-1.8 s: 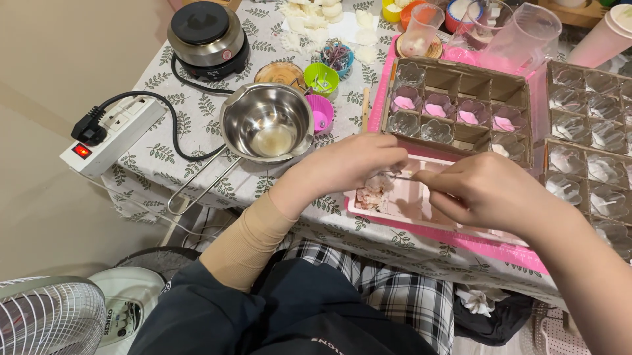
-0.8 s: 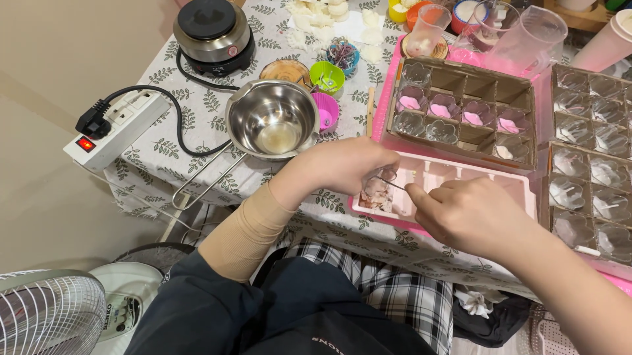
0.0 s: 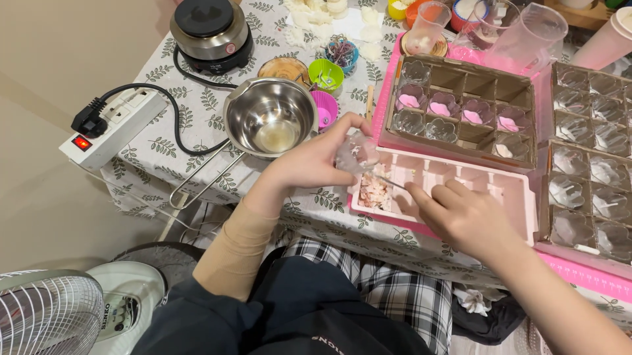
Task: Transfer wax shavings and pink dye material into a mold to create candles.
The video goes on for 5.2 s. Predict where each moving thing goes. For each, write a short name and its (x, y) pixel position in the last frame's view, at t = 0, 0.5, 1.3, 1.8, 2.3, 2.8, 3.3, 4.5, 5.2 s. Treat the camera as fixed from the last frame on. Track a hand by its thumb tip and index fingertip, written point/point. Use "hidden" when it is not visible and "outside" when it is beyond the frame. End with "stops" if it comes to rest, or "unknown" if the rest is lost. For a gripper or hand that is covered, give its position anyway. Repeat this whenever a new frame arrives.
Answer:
flower-shaped glass cup: (357, 154) (347, 159) (353, 172) (359, 170) (374, 186) (377, 187) (378, 184) (372, 173) (367, 169)
thin metal spatula: (391, 182) (405, 189) (409, 191) (427, 191) (400, 190) (405, 191) (396, 200) (389, 193) (387, 181)
left hand: (351, 181)/(368, 136) (353, 188)/(354, 146) (357, 197)/(359, 157) (355, 195)/(375, 161) (378, 210)/(390, 175) (384, 204)/(392, 176) (383, 202)/(395, 172) (369, 180)/(381, 150) (387, 171)/(379, 149)
right hand: (426, 208)/(413, 185) (444, 225)/(423, 193) (452, 225)/(435, 198) (482, 213)/(471, 197) (435, 221)/(422, 196) (445, 234)/(425, 198) (423, 232)/(413, 208) (413, 222)/(402, 203) (411, 214)/(398, 192)

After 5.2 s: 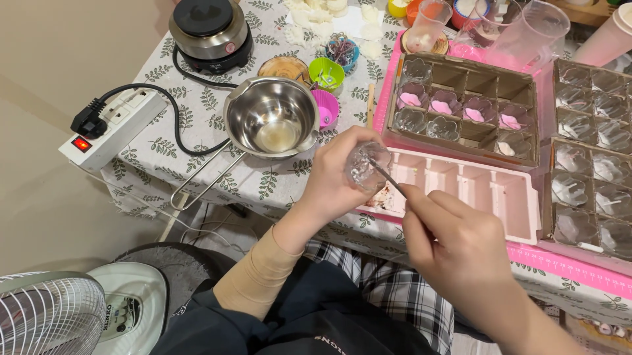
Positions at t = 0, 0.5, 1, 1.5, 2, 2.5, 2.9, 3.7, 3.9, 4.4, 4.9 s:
flower-shaped glass cup: (367, 166) (370, 172) (373, 174) (371, 183) (375, 205) (374, 205) (373, 207) (370, 204) (370, 205) (371, 205) (376, 212)
thin metal spatula: (388, 177) (396, 186) (393, 191) (413, 192) (404, 220) (400, 217) (395, 226) (394, 219) (395, 227) (398, 215) (413, 221)
left hand: (388, 168)/(379, 146) (390, 181)/(382, 151) (389, 180)/(383, 150) (381, 209)/(374, 157) (365, 232)/(391, 206) (365, 232)/(386, 204) (370, 226)/(389, 201) (372, 220)/(386, 192) (370, 222)/(386, 194) (369, 232)/(391, 197) (370, 233)/(398, 204)
right hand: (412, 210)/(399, 189) (422, 214)/(412, 196) (415, 218)/(406, 198) (453, 229)/(440, 205) (432, 267)/(427, 229) (436, 260)/(428, 229) (430, 270)/(417, 238) (427, 264)/(417, 235) (429, 260)/(417, 244) (433, 264)/(424, 229) (448, 267)/(439, 235)

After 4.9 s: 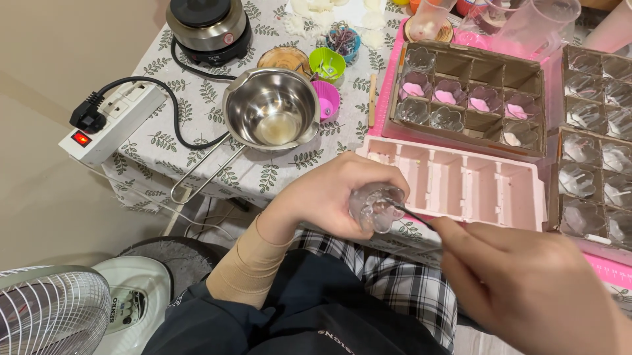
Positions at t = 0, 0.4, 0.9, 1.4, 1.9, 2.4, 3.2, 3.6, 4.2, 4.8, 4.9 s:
flower-shaped glass cup: (376, 206) (375, 200) (335, 177) (341, 182) (346, 183) (346, 182) (345, 162) (471, 119) (498, 114) hidden hidden
flower-shaped glass cup: (517, 135) (517, 135) (517, 135) (517, 135) (517, 135) (517, 135) (517, 135) (517, 135) (517, 135) (533, 127) (536, 126)
thin metal spatula: (414, 215) (401, 221) (418, 175) (399, 205) (411, 215) (423, 207) (440, 210) (488, 215) (500, 219) (520, 222) (525, 224)
left hand: (370, 228)/(399, 199) (377, 219)/(396, 191) (357, 193)/(348, 164) (358, 193)/(351, 167) (363, 194)/(357, 168) (362, 198)/(355, 167) (358, 188)/(350, 146) (474, 144)/(488, 92) (489, 135)/(505, 101) (524, 130)/(540, 128) (528, 128)/(540, 123)
right hand: (450, 262)/(440, 230) (440, 252)/(423, 229) (446, 204)/(441, 187) (432, 234)/(421, 210) (443, 248)/(434, 223) (458, 233)/(452, 215) (467, 237)/(469, 222) (502, 251)/(488, 237) (515, 257)/(506, 243) (534, 260)/(524, 247) (539, 262)/(526, 248)

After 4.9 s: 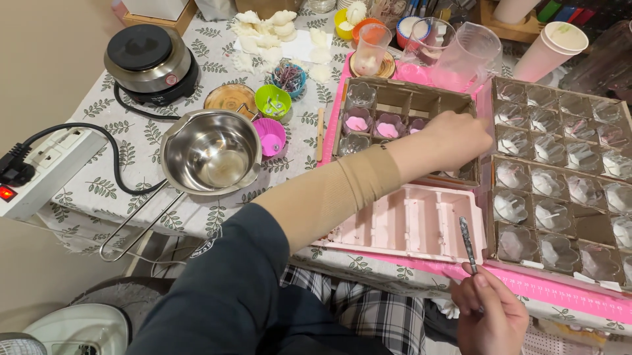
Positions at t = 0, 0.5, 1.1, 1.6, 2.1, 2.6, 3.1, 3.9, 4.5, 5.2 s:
flower-shaped glass cup: (461, 157) (471, 151) (350, 214) (294, 218) (303, 221) (312, 222) (309, 228) (313, 233) (306, 236) (312, 218)
thin metal spatula: (468, 245) (493, 244) (411, 187) (373, 210) (327, 225) (328, 221) (331, 220) (335, 219) (329, 229) (339, 218)
left hand: (463, 154)/(473, 149) (475, 142)/(479, 129) (364, 208)/(370, 188) (323, 230)/(316, 195) (327, 226)/(318, 197) (329, 233)/(327, 199) (328, 242)/(331, 203) (318, 254)/(332, 225) (295, 260)/(315, 250) (337, 228)/(327, 187)
right hand: (483, 281)/(471, 268) (497, 274)/(481, 262) (416, 220)/(404, 213) (406, 230)/(407, 221) (351, 259)/(350, 241) (350, 258)/(350, 238) (364, 250)/(348, 222) (357, 238)/(352, 221) (371, 251)/(349, 226) (362, 254)/(362, 230)

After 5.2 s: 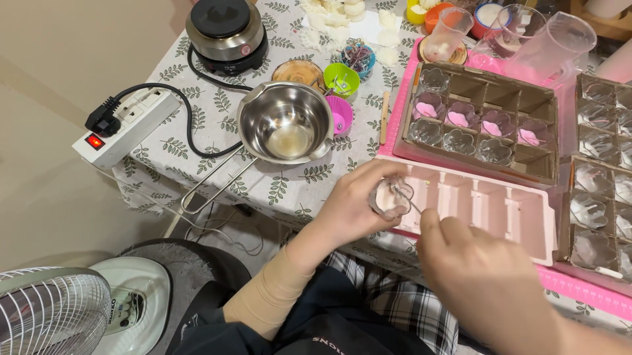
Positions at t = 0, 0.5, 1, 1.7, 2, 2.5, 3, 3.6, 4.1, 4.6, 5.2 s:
flower-shaped glass cup: (390, 197) (393, 173) (397, 160) (395, 159) (395, 154) (391, 158) (388, 155) (396, 154) (398, 174) (402, 158) (398, 169)
thin metal spatula: (410, 202) (406, 173) (418, 156) (407, 165) (412, 163) (416, 163) (413, 165) (411, 163) (421, 164) (413, 160) (409, 174)
left hand: (405, 212)/(401, 169) (404, 183)/(401, 157) (407, 182)/(410, 147) (406, 172)/(401, 141) (412, 169)/(404, 138) (402, 175)/(402, 149) (404, 173)/(401, 145) (411, 170)/(406, 145) (406, 193)/(414, 162) (405, 184)/(409, 126) (410, 172)/(399, 145)
right hand: (432, 240)/(433, 217) (419, 202)/(434, 197) (438, 163)/(434, 159) (425, 199)/(433, 199) (424, 180)/(439, 192) (435, 170)/(433, 169) (426, 191)/(440, 193) (427, 187)/(434, 179) (438, 175)/(425, 164) (435, 191)/(444, 191) (427, 212)/(434, 183)

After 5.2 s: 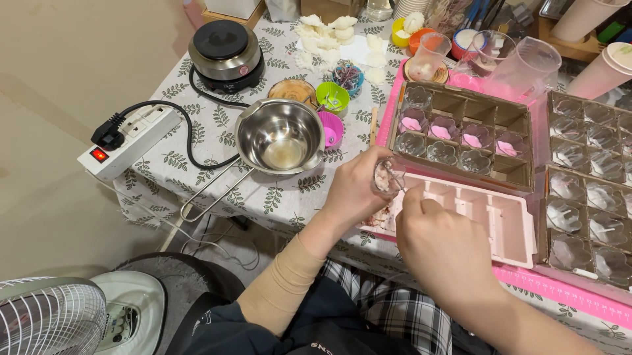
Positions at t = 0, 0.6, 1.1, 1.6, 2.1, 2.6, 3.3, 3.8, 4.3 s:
flower-shaped glass cup: (388, 177) (380, 180) (388, 178) (389, 184) (384, 170) (383, 179) (381, 184) (378, 172) (376, 171)
thin metal spatula: (398, 182) (397, 175) (401, 188) (402, 188) (405, 175) (401, 183) (400, 191) (388, 211) (396, 211)
left hand: (399, 180)/(388, 156) (396, 186)/(392, 167) (401, 184)/(394, 159) (400, 182)/(392, 162) (375, 188)/(392, 147) (372, 178)/(397, 164) (378, 177)/(398, 165) (372, 170)/(392, 152) (376, 175)/(387, 151)
right hand: (415, 217)/(421, 190) (416, 199)/(427, 190) (416, 225)/(419, 211) (418, 211)/(423, 210) (425, 192)/(421, 184) (417, 200)/(410, 189) (412, 211)/(413, 200) (411, 234)/(410, 223) (414, 234)/(418, 228)

